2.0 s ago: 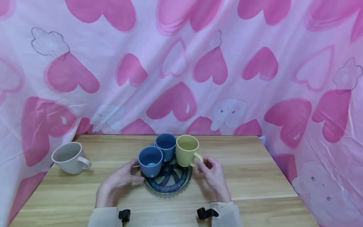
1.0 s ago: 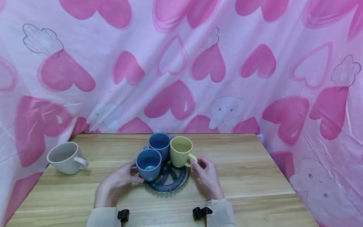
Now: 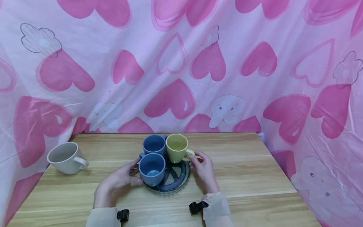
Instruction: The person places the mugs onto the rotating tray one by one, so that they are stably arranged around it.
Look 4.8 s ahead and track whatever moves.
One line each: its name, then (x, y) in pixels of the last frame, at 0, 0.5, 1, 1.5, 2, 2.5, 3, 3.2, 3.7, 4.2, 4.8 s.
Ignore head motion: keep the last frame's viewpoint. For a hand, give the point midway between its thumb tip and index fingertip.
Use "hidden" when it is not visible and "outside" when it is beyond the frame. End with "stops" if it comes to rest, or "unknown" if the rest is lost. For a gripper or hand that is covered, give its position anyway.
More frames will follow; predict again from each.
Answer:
left hand: (142, 170) (141, 169) (141, 170) (141, 170) (139, 167) (125, 160) (105, 157) (96, 155) (78, 160) (86, 165) (84, 167)
right hand: (190, 155) (190, 154) (195, 158) (193, 161) (191, 164) stops

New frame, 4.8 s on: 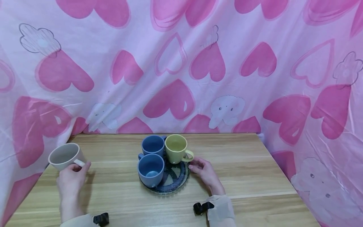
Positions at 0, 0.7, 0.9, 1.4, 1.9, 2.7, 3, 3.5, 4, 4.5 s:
light grey mug: (67, 157) (63, 157) (63, 157) (61, 151) (85, 135) (127, 133) (148, 140) (167, 148) (177, 154) (181, 161)
left hand: (82, 167) (65, 173) (61, 171) (59, 165) (82, 150) (120, 154) (138, 162) (160, 172) (171, 176) (173, 181)

